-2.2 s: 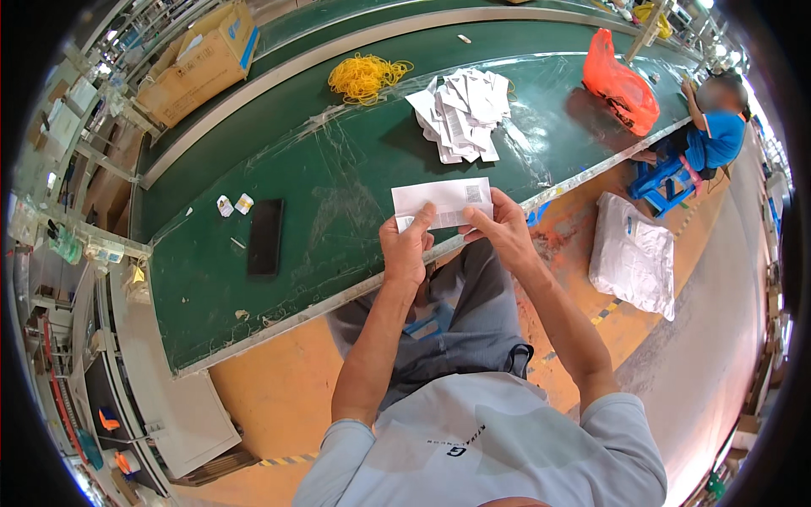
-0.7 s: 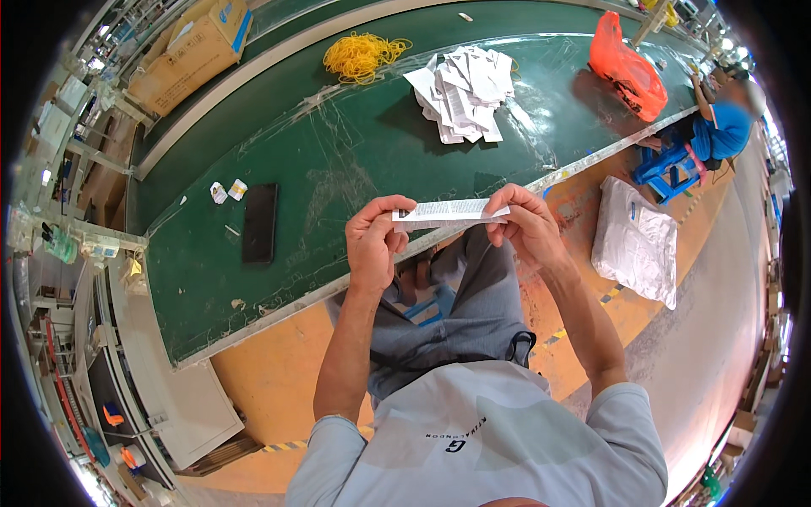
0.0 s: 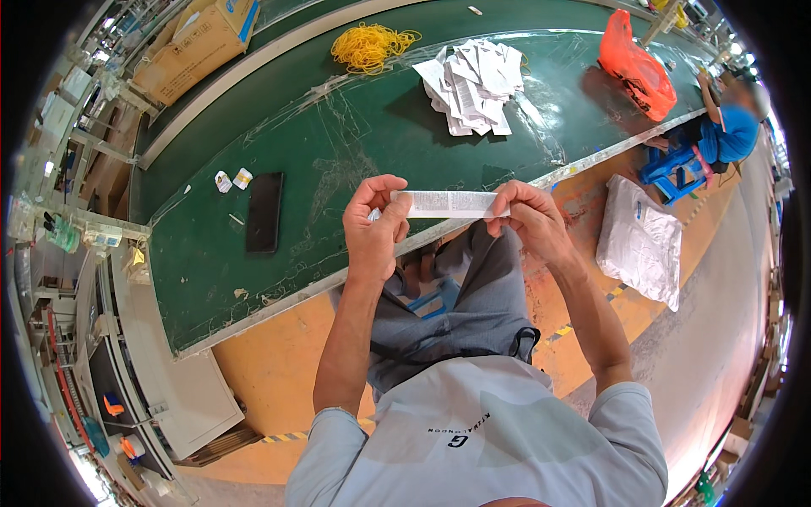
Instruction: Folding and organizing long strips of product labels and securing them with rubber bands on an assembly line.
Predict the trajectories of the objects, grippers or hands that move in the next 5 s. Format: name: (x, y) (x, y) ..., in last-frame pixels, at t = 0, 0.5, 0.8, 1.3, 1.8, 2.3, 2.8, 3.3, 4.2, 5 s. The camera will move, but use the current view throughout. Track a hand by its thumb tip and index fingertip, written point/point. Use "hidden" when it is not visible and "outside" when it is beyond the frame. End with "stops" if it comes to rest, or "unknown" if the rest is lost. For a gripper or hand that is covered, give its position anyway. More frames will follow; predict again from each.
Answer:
white printed label strip: (449, 204) (457, 216) (472, 226) (463, 218) (459, 198) (444, 183) (450, 201) (448, 228) (448, 211) (447, 210)
small folded white label: (374, 215) (384, 212) (399, 213) hidden hidden hidden hidden hidden hidden hidden
left hand: (407, 197)/(401, 183) (419, 201)/(413, 178) (435, 203)/(432, 180) (420, 189)/(419, 193) (412, 180)/(412, 186) (386, 188)/(392, 196) (370, 208)/(375, 208) (425, 243)/(436, 224) (431, 250)/(445, 236) (429, 249)/(441, 236)
right hand: (508, 210)/(497, 213) (496, 182)/(483, 207) (443, 204)/(449, 224) (443, 202)/(453, 217) (491, 190)/(502, 219) (473, 199)/(459, 191) (468, 221)/(446, 202) (473, 242)/(447, 229) (464, 230)/(463, 224) (455, 213)/(471, 215)

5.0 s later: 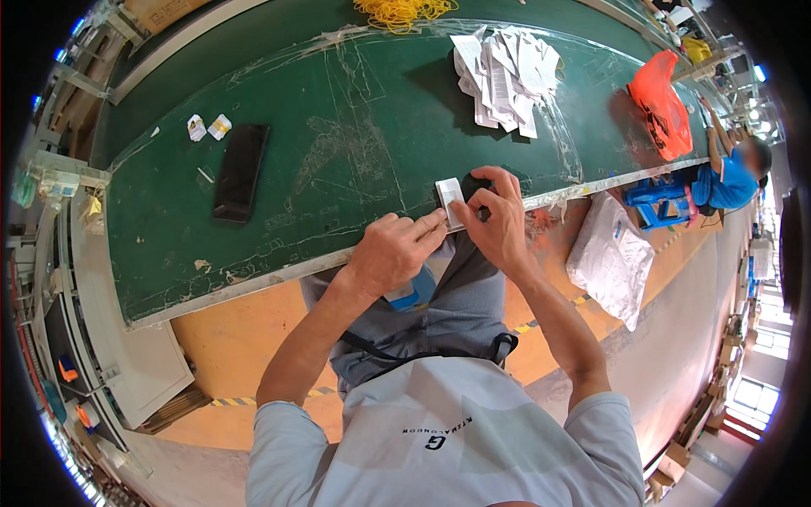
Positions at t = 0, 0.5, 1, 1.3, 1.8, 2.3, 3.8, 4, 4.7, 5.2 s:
left hand: (424, 241)/(440, 229) (424, 223)/(446, 199) (427, 221)/(443, 200) (424, 220)/(440, 199) (425, 224)/(444, 205) (422, 231)/(444, 217) (425, 232)/(444, 210) (426, 230)/(445, 210) (427, 223)/(448, 205) (427, 194)/(434, 172)
right hand: (459, 206)/(476, 213) (459, 204)/(474, 209) (459, 251)/(454, 222) (477, 247)/(470, 223) (465, 236)/(463, 220) (468, 226)/(468, 215) (463, 252)/(454, 222) (464, 249)/(453, 222) (466, 215)/(461, 202) (459, 194)/(462, 192)

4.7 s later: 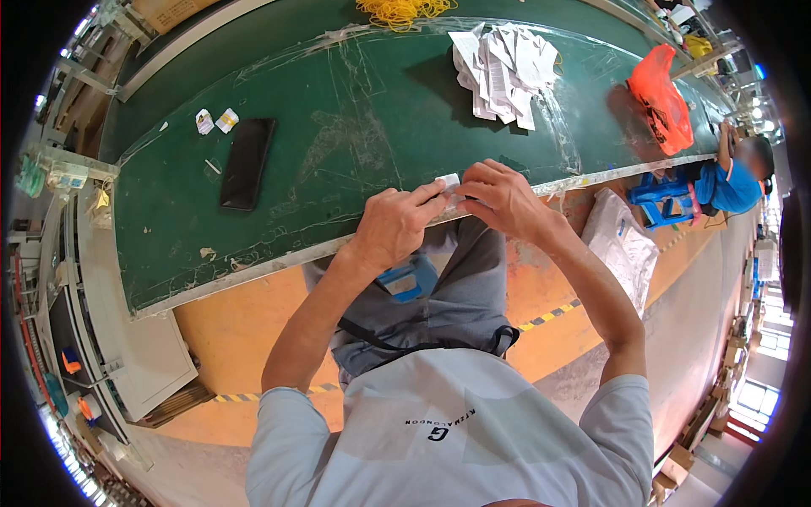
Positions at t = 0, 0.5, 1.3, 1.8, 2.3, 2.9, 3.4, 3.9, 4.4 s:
white printed label strip: (449, 185) (448, 186) (447, 180) (447, 170) (442, 173) (445, 178) (441, 174) (427, 174) hidden
left hand: (427, 213)/(447, 195) (427, 184)/(434, 163) (445, 192)/(443, 180) (437, 165)/(434, 167) (441, 175)/(434, 176) (434, 173)/(429, 181) (380, 143)/(424, 150) (398, 149)/(418, 141) (400, 154)/(425, 145)
right hand: (465, 205)/(461, 192) (458, 184)/(461, 183) (453, 173)/(461, 170) (461, 171)/(459, 175) (459, 175)/(457, 171) (451, 181)/(447, 178) (448, 176)/(446, 179) (434, 178)/(436, 176) (429, 208)/(425, 197)

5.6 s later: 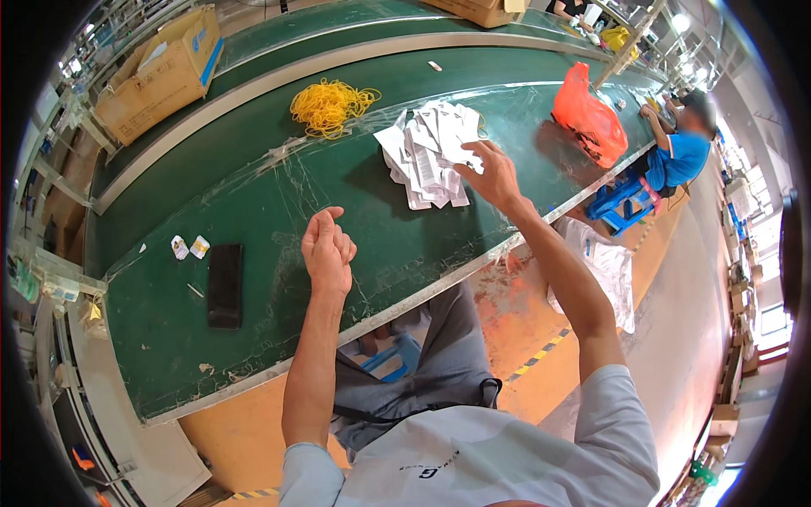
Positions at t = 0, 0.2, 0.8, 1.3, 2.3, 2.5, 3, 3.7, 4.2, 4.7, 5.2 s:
white printed label strip: hidden hidden (448, 135) (394, 248) (389, 265) (389, 266) (392, 268) (388, 268) (395, 262) stops
small folded white label: hidden hidden hidden (323, 271) hidden hidden hidden hidden hidden hidden (343, 301)
left hand: (324, 211)/(341, 212) (336, 212)/(353, 213) (350, 211)/(361, 208) (348, 246)/(355, 252) (350, 266)/(353, 269) (349, 264)/(351, 269) (356, 269)/(358, 269) (350, 270)/(353, 272) (360, 278)/(359, 272) (365, 275)/(362, 278) (371, 280)/(367, 271)
right hand: (458, 169)/(463, 151) (444, 164)/(453, 144) (474, 155)/(467, 159) (437, 232)/(433, 245) (424, 275)/(423, 265) (434, 284)/(428, 280) (418, 296)/(421, 282) (423, 278)/(423, 263) (426, 273)/(425, 264) (426, 279)/(426, 273) (430, 270)/(429, 277)

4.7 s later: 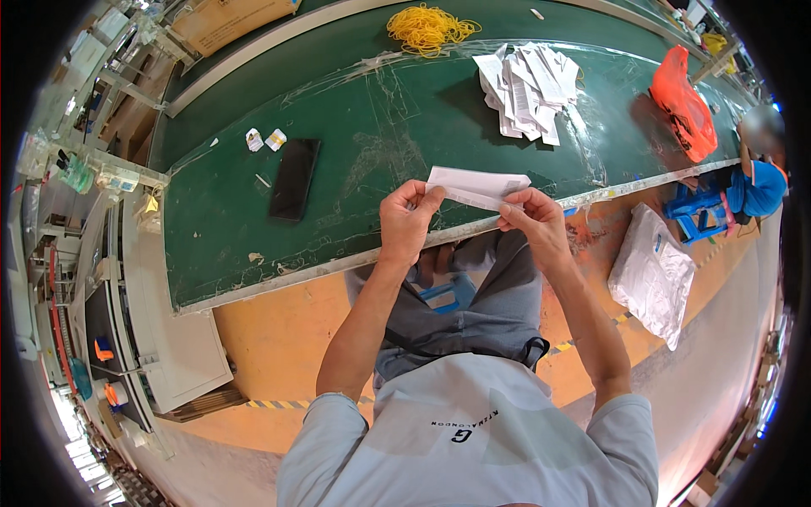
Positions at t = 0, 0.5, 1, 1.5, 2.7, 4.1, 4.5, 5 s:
left hand: (443, 190)/(439, 192) (449, 194)/(446, 186) (464, 203)/(463, 199) (471, 196)/(469, 194) (465, 198)/(461, 197) (443, 199)/(445, 209) (440, 204)/(442, 209) (450, 210)/(452, 215)
right hand: (504, 207)/(505, 202) (510, 198)/(507, 207) (502, 201)/(501, 211) (493, 217)/(501, 204) (486, 221)/(490, 204) (516, 201)/(508, 200) (501, 216)/(501, 200) (507, 211)/(502, 206)

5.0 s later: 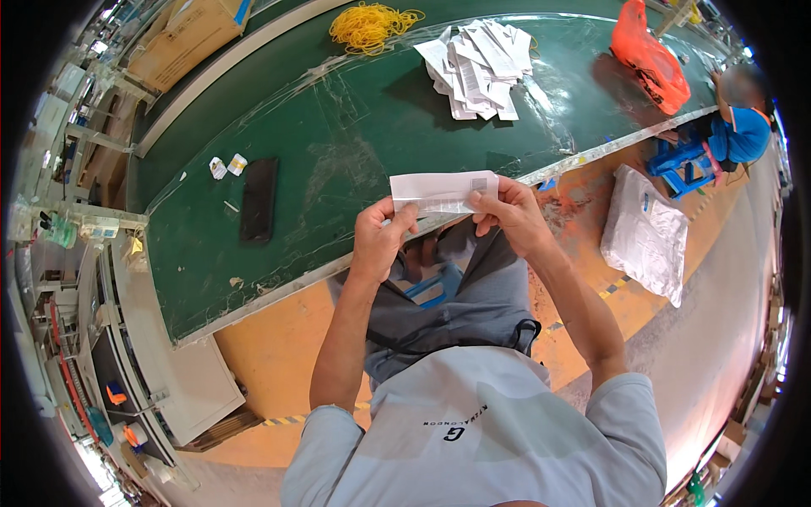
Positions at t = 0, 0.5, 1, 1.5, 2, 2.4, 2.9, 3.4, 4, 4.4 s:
white printed label strip: (444, 193) (445, 195) (444, 197) (449, 201) (447, 197) (458, 196) (475, 212) (444, 198) (453, 172) (451, 180)
small folded white label: hidden hidden hidden hidden (378, 209) (384, 203) (405, 207) (371, 198) (388, 210) hidden
left hand: (414, 204)/(417, 209) (410, 195)/(413, 200) (409, 196)/(412, 189) (397, 208)/(414, 198) (409, 194)/(408, 175) (416, 191)/(414, 169) (437, 198)/(433, 168) (406, 188)/(398, 161) (416, 184)/(397, 165) (415, 192)/(413, 185)
right hand: (472, 197)/(468, 192) (475, 193)/(468, 195) (487, 192)/(473, 185) (499, 197)/(496, 204) (496, 200)/(492, 209) (511, 169)/(494, 179) (441, 198)/(449, 217) (473, 199)/(482, 215) (480, 165)/(460, 171) (469, 164)/(463, 165)

